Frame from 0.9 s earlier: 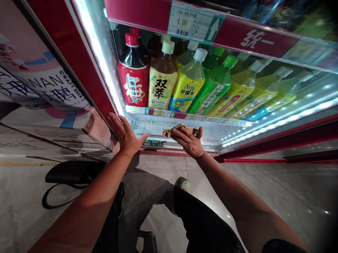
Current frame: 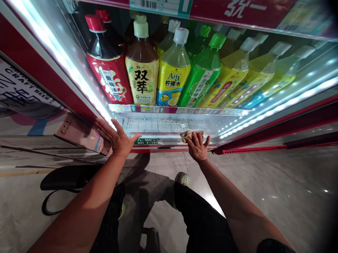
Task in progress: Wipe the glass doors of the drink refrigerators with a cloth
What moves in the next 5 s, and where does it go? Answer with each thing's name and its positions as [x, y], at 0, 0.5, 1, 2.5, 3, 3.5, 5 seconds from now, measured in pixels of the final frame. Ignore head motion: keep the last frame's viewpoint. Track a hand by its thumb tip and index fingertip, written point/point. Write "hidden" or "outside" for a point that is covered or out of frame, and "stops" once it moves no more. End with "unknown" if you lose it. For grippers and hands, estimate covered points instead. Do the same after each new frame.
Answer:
beige cleaning cloth: [190, 136] [211, 136] [220, 140] [273, 122] [260, 125] [249, 127] [192, 129]
right hand: [189, 143]/[184, 137] [197, 137]/[213, 133] [219, 136]/[227, 137] [257, 124]/[269, 119] unknown

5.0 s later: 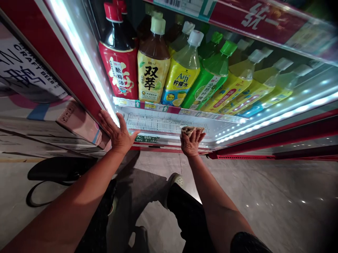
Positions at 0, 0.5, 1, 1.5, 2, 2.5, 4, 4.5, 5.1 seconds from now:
beige cleaning cloth: [191, 131] [187, 127] [173, 125] [158, 124] [152, 123] [137, 116] [72, 31] [113, 69] [138, 110]
left hand: [140, 131]/[118, 113] [134, 132]/[121, 114] [134, 135]/[122, 113] [127, 136]/[122, 115] [121, 134]/[112, 114] [117, 133]/[103, 113] [114, 126]/[84, 102] [115, 124]/[81, 101] [122, 124]/[94, 100]
right hand: [181, 137]/[181, 132] [175, 135]/[174, 129] [164, 134]/[161, 129] [155, 133]/[147, 127] [148, 132]/[138, 125] [133, 129]/[123, 120] [88, 77]/[47, 45] [120, 100]/[93, 81] [139, 122]/[124, 114]

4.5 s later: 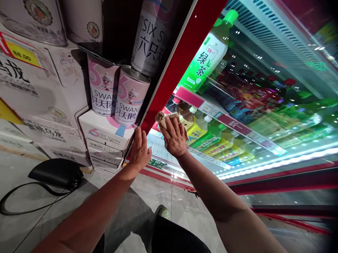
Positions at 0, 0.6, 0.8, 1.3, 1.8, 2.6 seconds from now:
beige cleaning cloth: [170, 121] [167, 142] [174, 140] [188, 149] [200, 156] [211, 162]
left hand: [149, 146]/[145, 130] [152, 147]/[153, 132] [154, 147]/[155, 133] [156, 148]/[161, 134] [159, 149]/[162, 134] [168, 149]/[161, 134]
right hand: [164, 135]/[158, 124] [164, 150]/[158, 142] [170, 150]/[164, 143] [179, 156]/[177, 151] [189, 160]/[191, 153] [195, 164]/[201, 157]

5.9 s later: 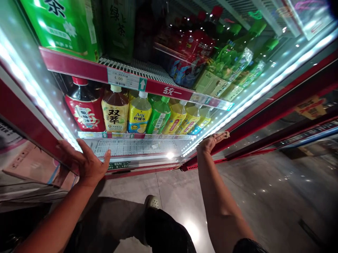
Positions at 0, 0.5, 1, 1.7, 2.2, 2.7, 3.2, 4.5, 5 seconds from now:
beige cleaning cloth: [220, 137] [214, 140] [211, 139] [201, 133] [196, 134] [186, 136] [175, 141] [160, 132] [143, 134]
right hand: [218, 133]/[222, 126] [212, 137]/[220, 134] [206, 136]/[216, 134] [190, 136]/[203, 129] [184, 137]/[197, 129] [174, 140]/[188, 132] [159, 146]/[170, 136] [143, 141]/[153, 129] [131, 145]/[132, 135]

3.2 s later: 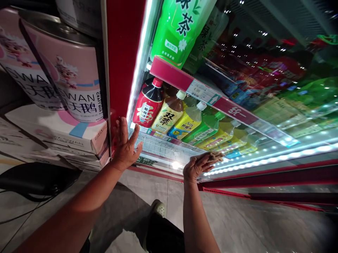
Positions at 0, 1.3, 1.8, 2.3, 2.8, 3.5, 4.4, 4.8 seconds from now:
beige cleaning cloth: [211, 158] [203, 146] [185, 141] [167, 138] [161, 132] [140, 129] [141, 84] [135, 76]
left hand: [140, 142]/[138, 125] [131, 140]/[134, 124] [128, 139]/[130, 123] [127, 139]/[124, 121] [125, 139]/[116, 119] [119, 146]/[103, 117] [119, 145]/[102, 115] [113, 144]/[91, 105]
right hand: [192, 157]/[206, 151] [181, 148]/[196, 139] [169, 147]/[174, 139] [157, 146]/[157, 137] [149, 140]/[147, 129] [132, 141]/[125, 130] [128, 106]/[113, 82] [128, 103]/[108, 74]

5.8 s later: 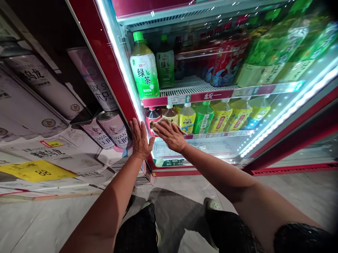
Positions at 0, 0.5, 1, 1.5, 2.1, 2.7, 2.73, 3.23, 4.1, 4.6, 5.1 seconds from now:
beige cleaning cloth: [164, 126] [175, 133] [178, 135] [190, 132] [205, 129] [224, 127] [229, 128] [246, 124] [299, 109] [316, 112] hidden
left hand: [154, 138]/[141, 121] [156, 130]/[142, 118] [159, 133]/[140, 121] [162, 136]/[138, 120] [158, 132]/[137, 120] stops
right hand: [163, 136]/[152, 128] [173, 140]/[164, 135] [178, 143]/[169, 138] [184, 141]/[177, 134] [196, 137]/[193, 130] [212, 135]/[211, 126] [215, 135]/[215, 126] [226, 133]/[237, 121] [276, 115]/[288, 107] [305, 111]/[316, 103] unknown

